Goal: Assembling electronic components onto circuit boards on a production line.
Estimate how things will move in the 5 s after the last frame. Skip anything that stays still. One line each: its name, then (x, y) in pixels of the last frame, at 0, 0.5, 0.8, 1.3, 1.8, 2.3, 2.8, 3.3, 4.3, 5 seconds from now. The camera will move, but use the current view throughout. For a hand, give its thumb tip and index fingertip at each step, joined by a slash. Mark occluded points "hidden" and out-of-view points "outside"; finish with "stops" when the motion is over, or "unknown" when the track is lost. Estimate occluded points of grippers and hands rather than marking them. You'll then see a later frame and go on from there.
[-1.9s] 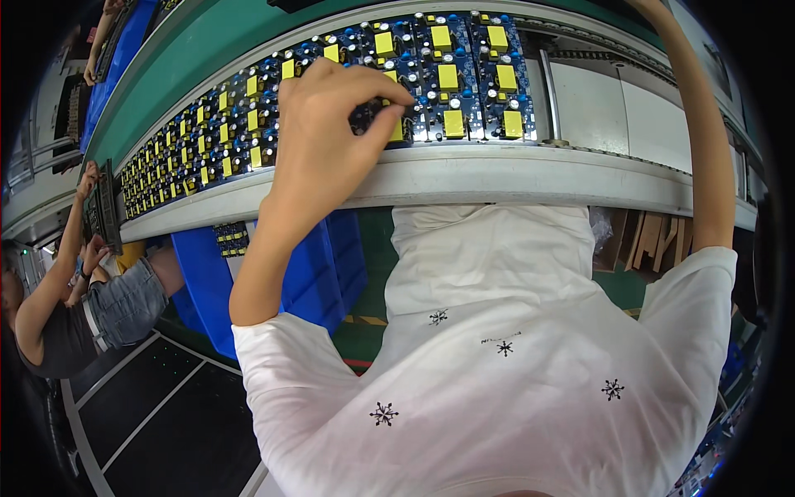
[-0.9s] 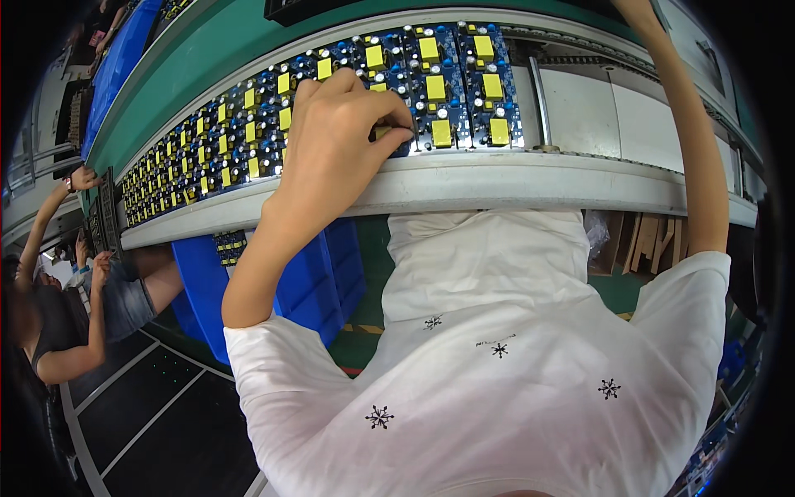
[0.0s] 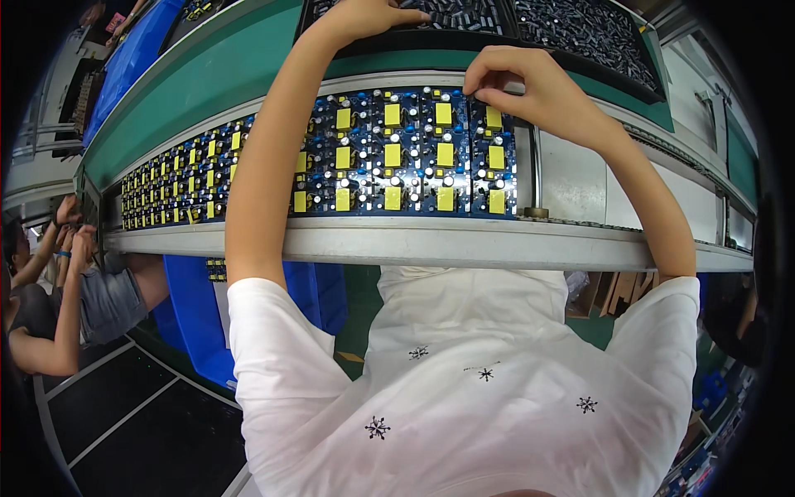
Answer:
small black capacitor: hidden hidden hidden (427, 84) (427, 91) (455, 99) (464, 104) (461, 105) hidden hidden
small black capacitor: hidden hidden hidden hidden hidden hidden hidden hidden (486, 110) (459, 132)
left hand: (422, 12)/(420, 3) outside outside (418, 87)/(419, 75) (417, 97)/(419, 86) (443, 100)/(448, 92) (453, 104)/(456, 97) (450, 103)/(454, 96) outside (421, 104)/(428, 93)
right hand: (478, 95)/(473, 88) (471, 96)/(466, 84) (473, 93)/(468, 80) (473, 100)/(469, 86) (466, 100)/(463, 87) (515, 16)/(520, 10) (562, 16)/(566, 18) (571, 12)/(576, 12) (493, 110)/(482, 103) (469, 135)/(463, 126)

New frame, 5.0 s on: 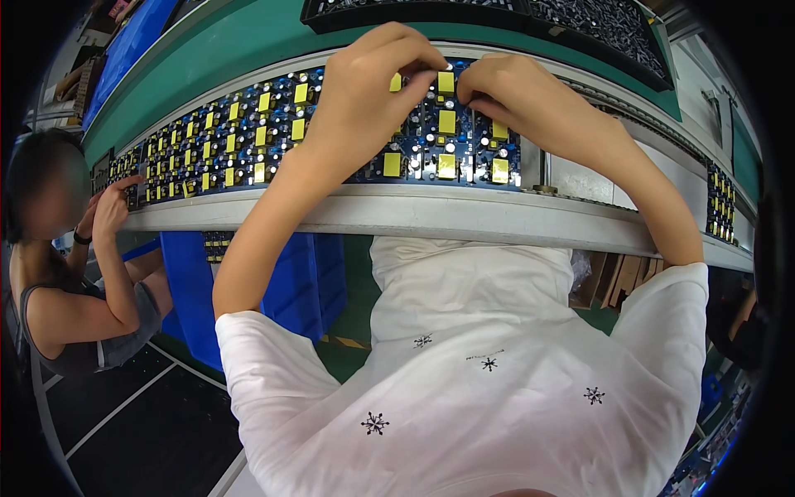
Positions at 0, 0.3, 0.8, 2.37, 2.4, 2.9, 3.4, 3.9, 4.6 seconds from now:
small black capacitor: (445, 68) (434, 89) (434, 90) hidden hidden hidden hidden hidden hidden
small black capacitor: hidden hidden hidden (549, 22) (541, 24) (492, 102) (459, 138) (456, 144) hidden
left hand: (430, 72)/(438, 60) (426, 93)/(427, 79) (425, 95)/(427, 78) (457, 62)/(448, 51) (452, 33)/(444, 25) (453, 2)/outside (416, 19)/(414, 12) (410, 124)/(413, 110) (419, 130)/(420, 118)
right hand: (475, 107)/(470, 98) (473, 107)/(470, 96) (468, 112)/(469, 99) (556, 16)/(551, 7) (549, 23)/(542, 12) (497, 106)/(491, 102) (469, 141)/(464, 135) (467, 143)/(462, 138) (528, 6)/outside

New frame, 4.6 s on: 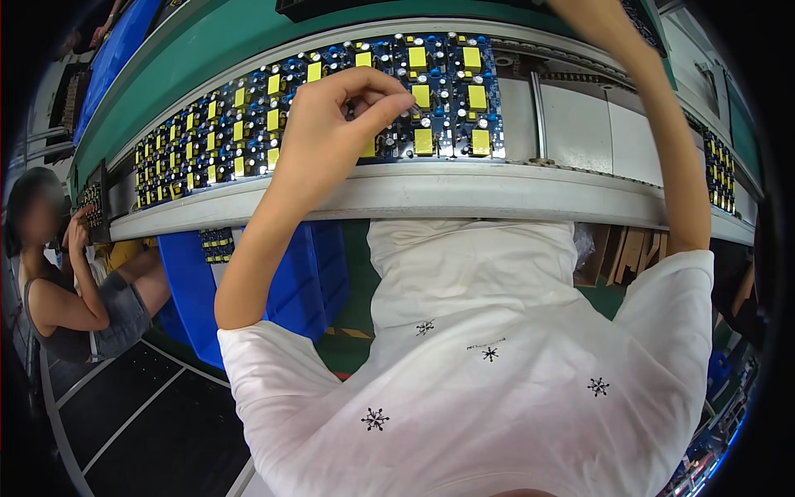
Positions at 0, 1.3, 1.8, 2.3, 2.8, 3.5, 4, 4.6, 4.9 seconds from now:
small black capacitor: hidden (501, 44) (489, 51) (482, 54) hidden hidden hidden hidden hidden
small black capacitor: hidden hidden hidden outside (460, 37) (481, 55) (482, 56) (493, 66) hidden
small black capacitor: hidden hidden hidden hidden hidden hidden (533, 35) (508, 81) (494, 83)
left hand: (406, 108)/(407, 96) (463, 9)/outside outside outside (459, 48)/(457, 31) (470, 51)/(475, 47) (476, 53)/(474, 48) (491, 56)/(492, 44) outside
right hand: outside (510, 41)/(508, 39) (496, 52)/(493, 45) (490, 55)/(489, 46) outside outside (543, 38)/(542, 32) (515, 84)/(510, 76) (500, 89)/(496, 83)

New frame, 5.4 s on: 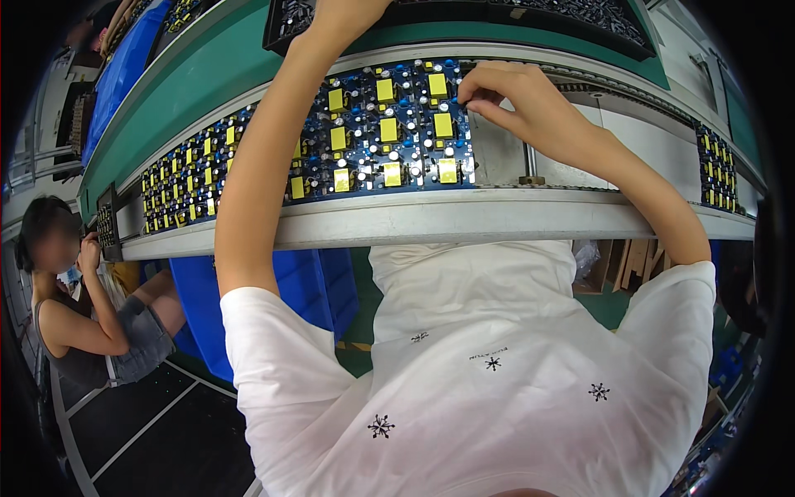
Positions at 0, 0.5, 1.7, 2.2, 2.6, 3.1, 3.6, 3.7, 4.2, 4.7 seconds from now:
small black capacitor: hidden (411, 28) (459, 111) (461, 114) hidden hidden hidden hidden hidden hidden
small black capacitor: hidden hidden hidden hidden (498, 107) (482, 143) (468, 144) (467, 145) (464, 147) (462, 155)
small black capacitor: hidden hidden hidden hidden hidden hidden hidden (428, 26) (422, 105) (431, 121)
left hand: outside (412, 33)/(409, 28) (458, 119)/(441, 111) (460, 125)/(441, 114) (422, 17)/(404, 3) outside outside (417, 9)/(421, 19) (412, 111)/(417, 108) (420, 121)/(424, 114)
right hand: (471, 107)/(465, 97) (473, 109)/(467, 99) outside outside (510, 109)/(503, 97) (490, 147)/(482, 141) (477, 151)/(472, 139) (477, 150)/(472, 138) (477, 151)/(468, 137) (477, 155)/(467, 145)

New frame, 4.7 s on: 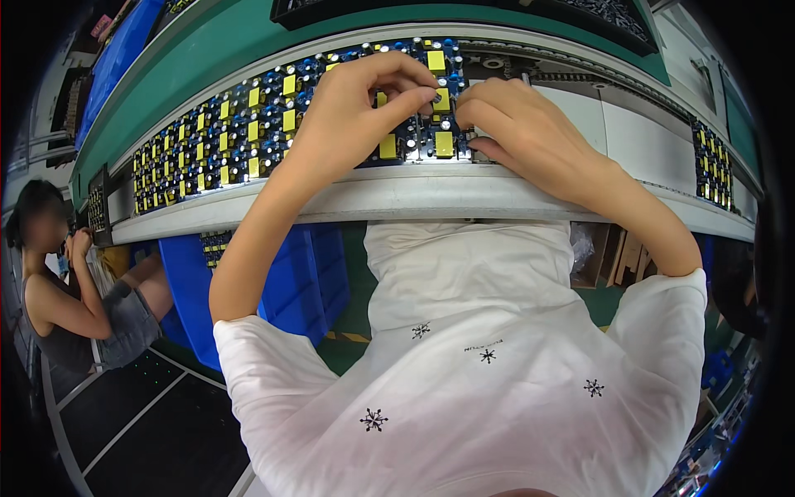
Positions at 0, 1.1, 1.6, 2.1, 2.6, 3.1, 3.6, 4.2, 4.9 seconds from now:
blue circuit board panel with yellow transformers: (713, 165) (705, 156) (706, 157) (707, 158) (705, 166) (693, 160) (607, 124) (555, 111) (551, 115)
small black capacitor: (437, 97) (457, 138) hidden hidden hidden hidden hidden hidden hidden
left hand: (427, 96)/(430, 90) (440, 133)/(450, 128) (442, 131)/(455, 125) (448, 146)/(455, 134) (471, 208)/(481, 181) (499, 233)/(507, 209) (511, 245)/(515, 220) (481, 208)/(486, 190) outside
right hand: (482, 135)/(473, 124) (716, 158)/(721, 151) unknown

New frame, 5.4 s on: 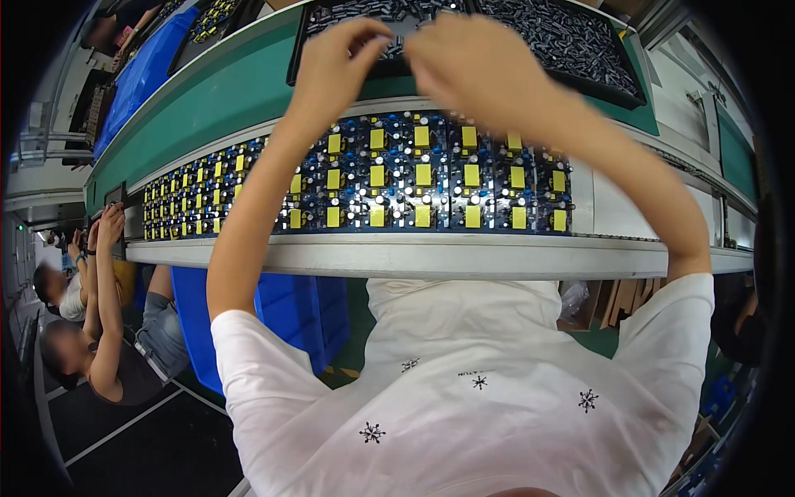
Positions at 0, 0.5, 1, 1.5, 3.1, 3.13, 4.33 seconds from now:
small black capacitor: (390, 39) (422, 124) (432, 134) (430, 136) hidden hidden hidden
small black capacitor: hidden hidden (445, 44) (483, 83) (431, 169) (429, 170) hidden
left hand: (380, 43)/(381, 31) (412, 119)/(419, 113) (421, 133)/(428, 128) (420, 132)/(424, 130) (386, 18)/(383, 13) (385, 25)/(383, 20) (418, 204)/(422, 203)
right hand: (423, 69)/(419, 54) (414, 39)/(418, 32) (454, 49)/(457, 45) (493, 92)/(490, 81) (434, 169)/(440, 158) (434, 171)/(439, 159) (448, 47)/(435, 44)

